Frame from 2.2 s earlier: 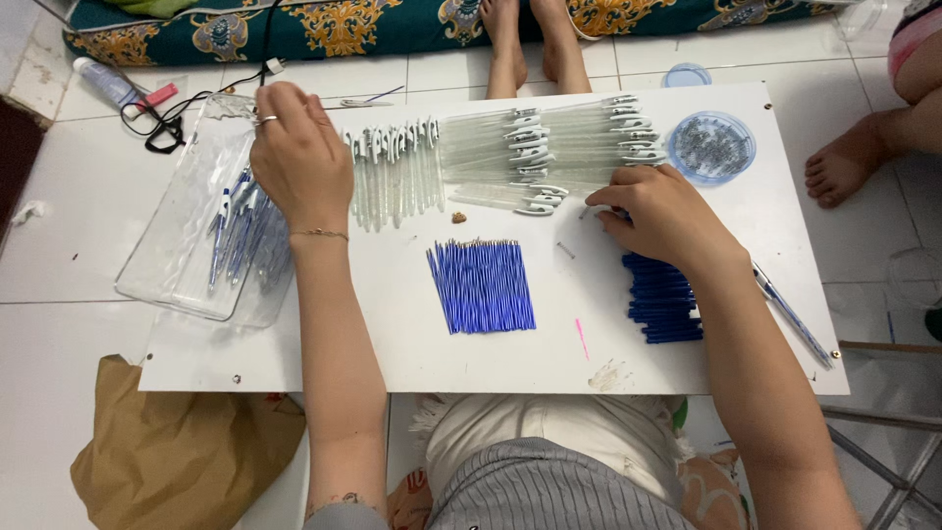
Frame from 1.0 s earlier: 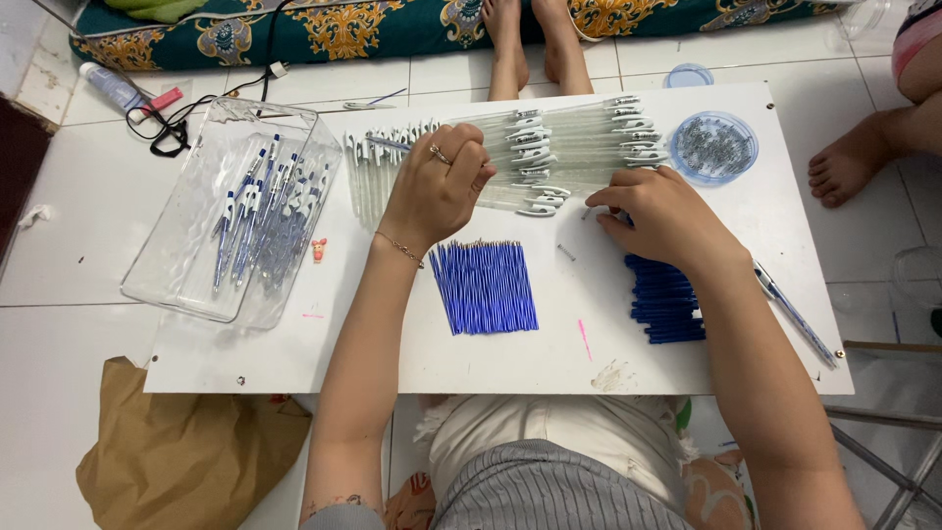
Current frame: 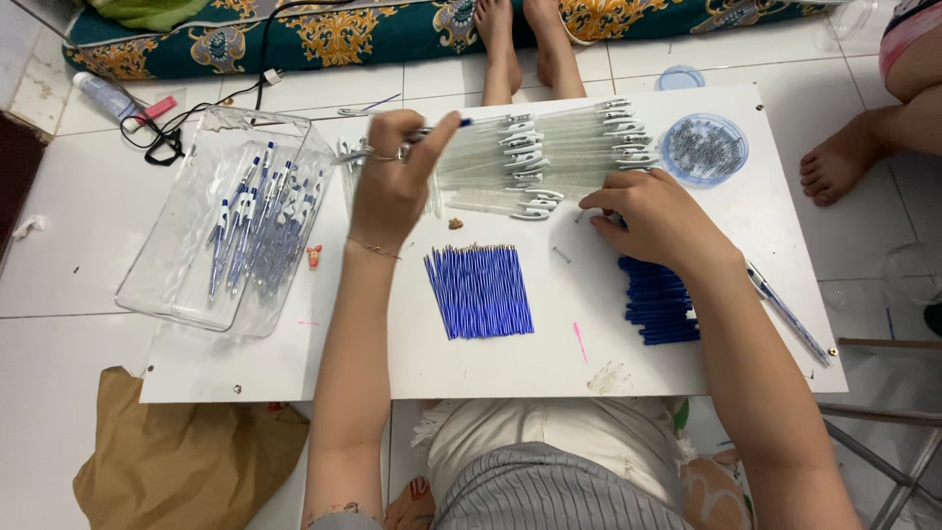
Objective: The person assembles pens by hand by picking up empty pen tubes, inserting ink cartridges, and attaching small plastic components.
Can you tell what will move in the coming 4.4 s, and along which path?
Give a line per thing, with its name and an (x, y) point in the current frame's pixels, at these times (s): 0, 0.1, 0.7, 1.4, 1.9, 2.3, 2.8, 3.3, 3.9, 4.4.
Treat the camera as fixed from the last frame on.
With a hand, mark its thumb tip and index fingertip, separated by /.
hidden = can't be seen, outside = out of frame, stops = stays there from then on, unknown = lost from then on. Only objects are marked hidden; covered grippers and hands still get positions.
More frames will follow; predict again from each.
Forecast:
assembled clear pen with blue end: (400, 143) (397, 138) (505, 198) (500, 200) (496, 201) (492, 201) (492, 202) (248, 145) hidden hidden
left hand: (423, 136)/(456, 113) (411, 132)/(446, 110) (541, 199)/(531, 198) (543, 203)/(531, 206) (543, 203)/(531, 206) (543, 203)/(534, 208) (544, 206)/(533, 208) (266, 150)/(274, 101) (468, 211)/(487, 198) (535, 274)/(534, 273)
right hand: (596, 222)/(588, 207) (592, 217)/(582, 204) (571, 193)/(569, 188) (565, 193)/(568, 194) (565, 191)/(567, 197) (561, 194)/(562, 203) (563, 188)/(558, 212) (587, 212)/(571, 206) (570, 220)/(568, 217) (571, 215)/(569, 214)

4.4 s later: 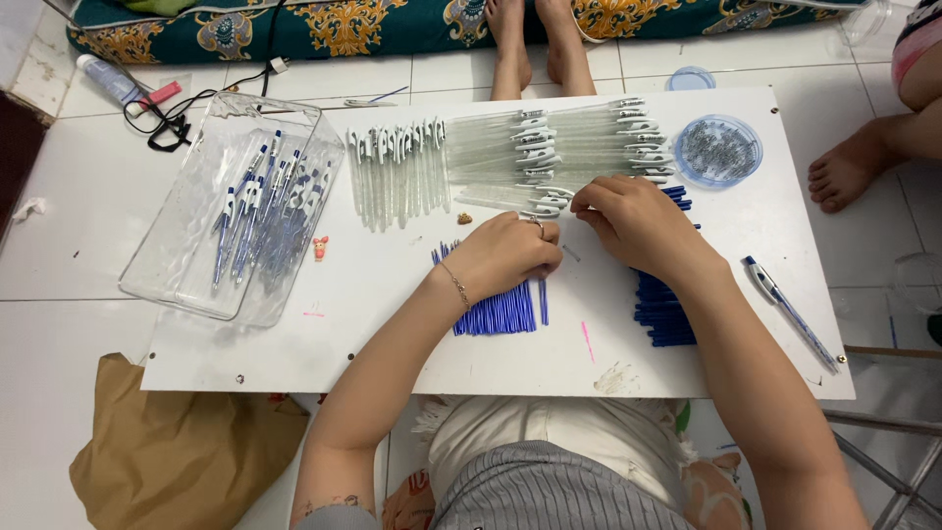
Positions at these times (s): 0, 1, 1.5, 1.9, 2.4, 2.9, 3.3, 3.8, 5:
thin blue ink refill: (543, 289) (551, 283) (552, 284) (555, 279) (556, 276) (558, 274) (557, 273) (560, 270) (534, 188)
clear pen barrel with white clip: hidden hidden hidden hidden hidden hidden hidden (519, 200) (570, 192)
small metal spring: (575, 215) (572, 229) (570, 233) (567, 232) (571, 238) (573, 239) hidden hidden hidden
left hand: (544, 272)/(542, 272) (552, 282)/(562, 270) (551, 284)/(562, 270) (552, 319)/(560, 272) (545, 332)/(557, 270) (544, 335)/(561, 266) (542, 330)/(566, 264) (544, 326)/(556, 257) (545, 187)/(525, 200)
right hand: (582, 214)/(581, 213) (589, 216)/(578, 221) (584, 223)/(570, 227) (576, 228)/(565, 231) (582, 228)/(578, 232) (584, 227)/(576, 232) (576, 238)/(567, 244) (569, 240)/(568, 246) (575, 188)/(576, 183)

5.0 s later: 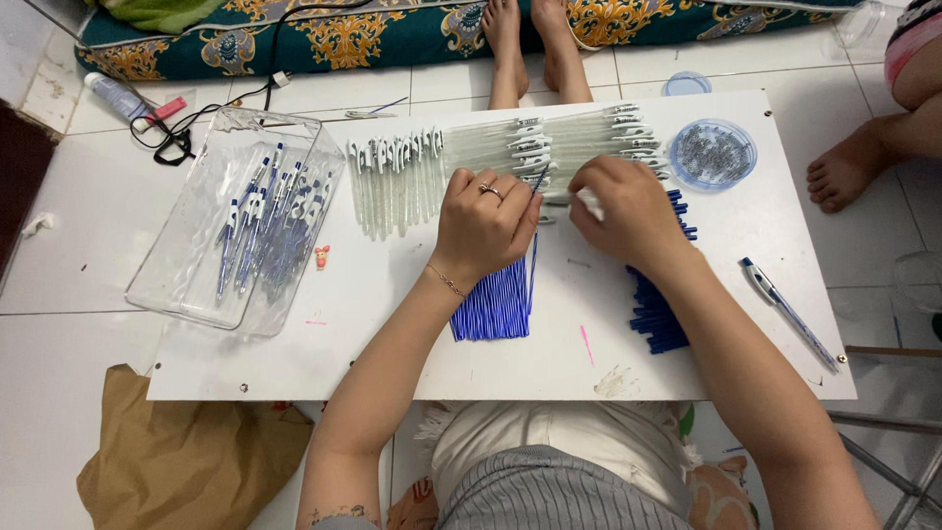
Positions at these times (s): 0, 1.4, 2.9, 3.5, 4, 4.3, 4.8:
thin blue ink refill: (530, 196) (549, 219) (565, 225) hidden hidden hidden hidden
clear pen barrel with white clip: (567, 199) (643, 137) (572, 217) (514, 186) (542, 200) (546, 212) (543, 215)
left hand: (541, 195)/(522, 208) (558, 217)/(541, 223) (542, 211)/(569, 206) (534, 184)/(550, 178) (564, 208)/(562, 194) (568, 216)/(560, 200) (574, 219)/(564, 204)
right hand: (571, 194)/(572, 190) (646, 141)/(639, 133) (615, 168)/(609, 166) (618, 273)/(613, 256) (629, 277)/(627, 265) (627, 278)/(628, 266) (616, 273)/(616, 265)

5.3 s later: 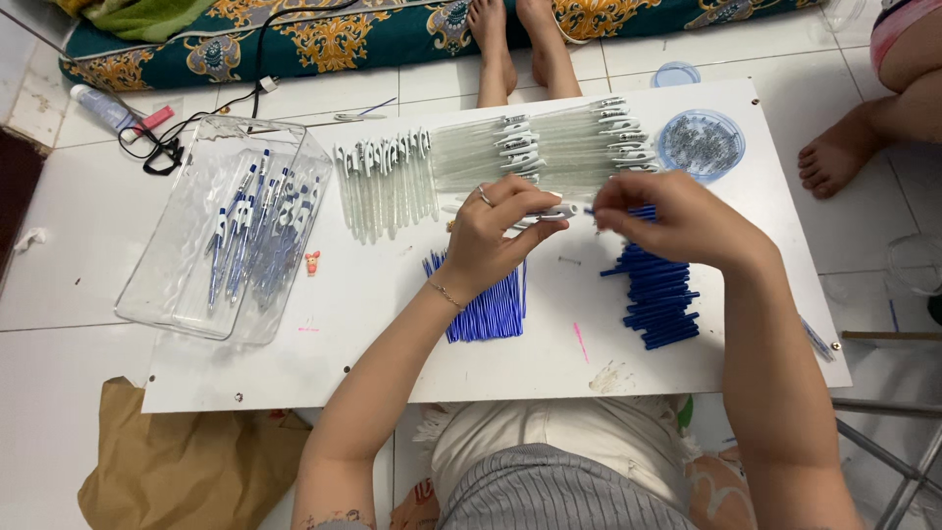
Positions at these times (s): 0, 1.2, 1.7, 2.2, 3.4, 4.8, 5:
clear pen barrel with white clip: (523, 219) (507, 202) (506, 204) (503, 204) hidden hidden hidden
dark blue plastic plunger: (618, 212) (593, 187) (580, 196) (555, 200) hidden hidden hidden
thin blue ink refill: (524, 280) (524, 280) (524, 280) (524, 280) (524, 280) (539, 288) (543, 288)
left hand: (564, 220)/(562, 202) (539, 199)/(542, 184) (540, 205)/(543, 185) (539, 204)/(538, 188) (252, 211)/(235, 211) (546, 291)/(542, 270) (550, 296)/(547, 273)
right hand: (603, 223)/(596, 217) (597, 188)/(592, 179) (574, 194)/(572, 191) (563, 196)/(563, 189) (571, 257)/(572, 255) (574, 246)/(577, 242) (573, 240)/(572, 239)

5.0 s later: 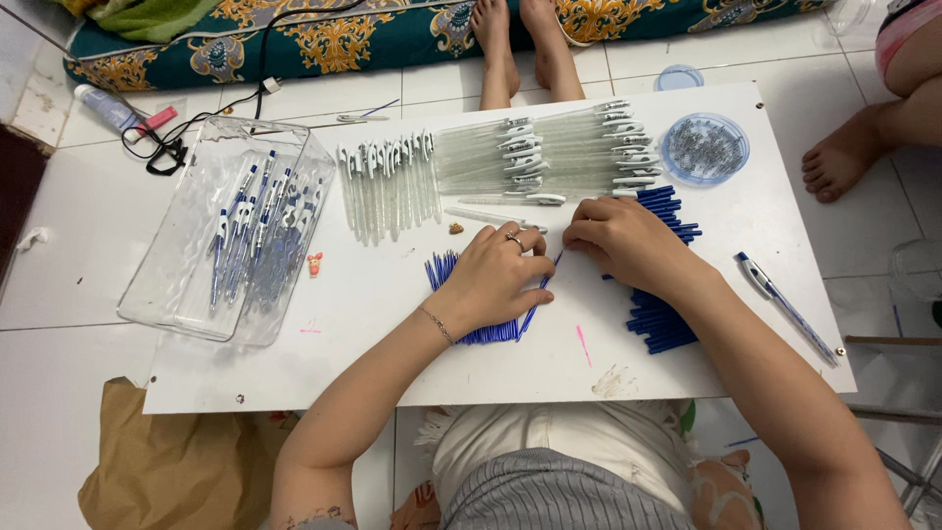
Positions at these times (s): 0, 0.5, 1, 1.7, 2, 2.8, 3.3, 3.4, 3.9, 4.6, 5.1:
thin blue ink refill: (542, 290) (540, 295) (543, 244) (527, 218) (529, 221) (539, 230) (528, 252) hidden hidden hidden hidden
clear pen barrel with white clip: (497, 219) (497, 219) (497, 219) (497, 215) (633, 161) (625, 202) (584, 239) (578, 243) (590, 261) (547, 209) (524, 200)
small metal spring: (565, 247) (556, 270) hidden hidden hidden hidden hidden hidden hidden hidden hidden
left hand: (549, 298)/(546, 275) (551, 294)/(539, 272) (548, 237)/(549, 256) (528, 217)/(538, 228) (532, 221)/(541, 229) (538, 227)/(545, 241) (540, 245)/(542, 242) (535, 247)/(541, 220) (561, 262)/(578, 228) (526, 218)/(543, 205) (524, 220)/(530, 210)
right hand: (572, 242)/(571, 241) (559, 265)/(560, 264) (606, 201)/(597, 188) (541, 239)/(543, 226) (609, 178)/(615, 160) (592, 197)/(588, 201) (549, 243)/(549, 239) (545, 250)/(545, 244) (562, 264)/(561, 251) (665, 188)/(655, 179) (657, 221)/(650, 203)

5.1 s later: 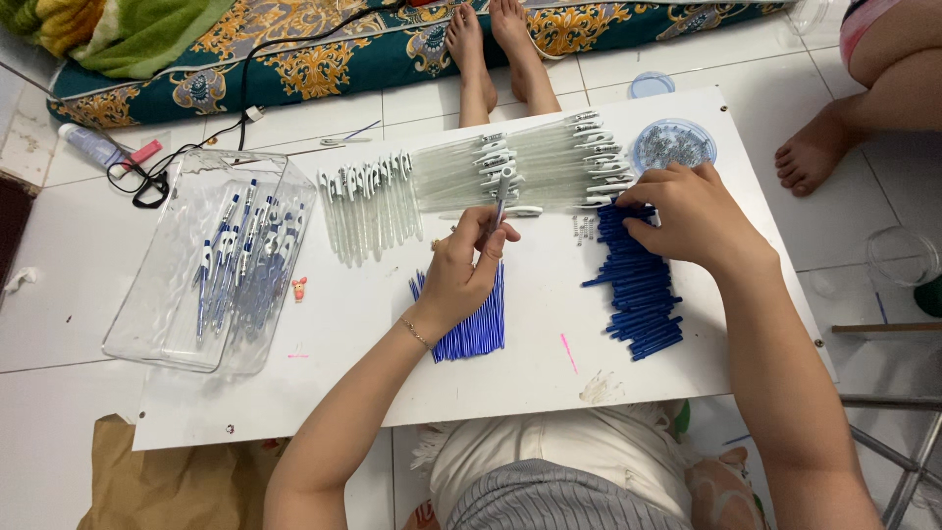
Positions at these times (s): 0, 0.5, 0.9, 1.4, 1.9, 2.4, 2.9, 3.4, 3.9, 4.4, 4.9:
clear pen barrel with white clip: (496, 213) (502, 214) (520, 217) (531, 237) (511, 238) (506, 233) (511, 235) (515, 245) (326, 165) hidden hidden
dark blue plastic plunger: (633, 212) (635, 212) (617, 194) (603, 209) (598, 222) (585, 218) (581, 223) (560, 238) hidden hidden hidden
left hand: (500, 232)/(505, 223) (505, 235)/(510, 226) (514, 241)/(524, 225) (519, 248)/(534, 235) (492, 238)/(517, 230) (467, 237)/(508, 223) (483, 236)/(511, 227) (490, 246)/(521, 240) (320, 196)/(328, 166) (251, 229)/(236, 230) (498, 281)/(501, 275)
right hand: (632, 225)/(623, 208) (631, 226)/(632, 217) (604, 195)/(596, 188) (593, 198)/(590, 205) (580, 220)/(573, 232) (591, 210)/(593, 216) (571, 218)/(574, 217) (567, 231)/(574, 228) (591, 225)/(588, 221) (587, 239)/(581, 238) (576, 249)/(574, 241)

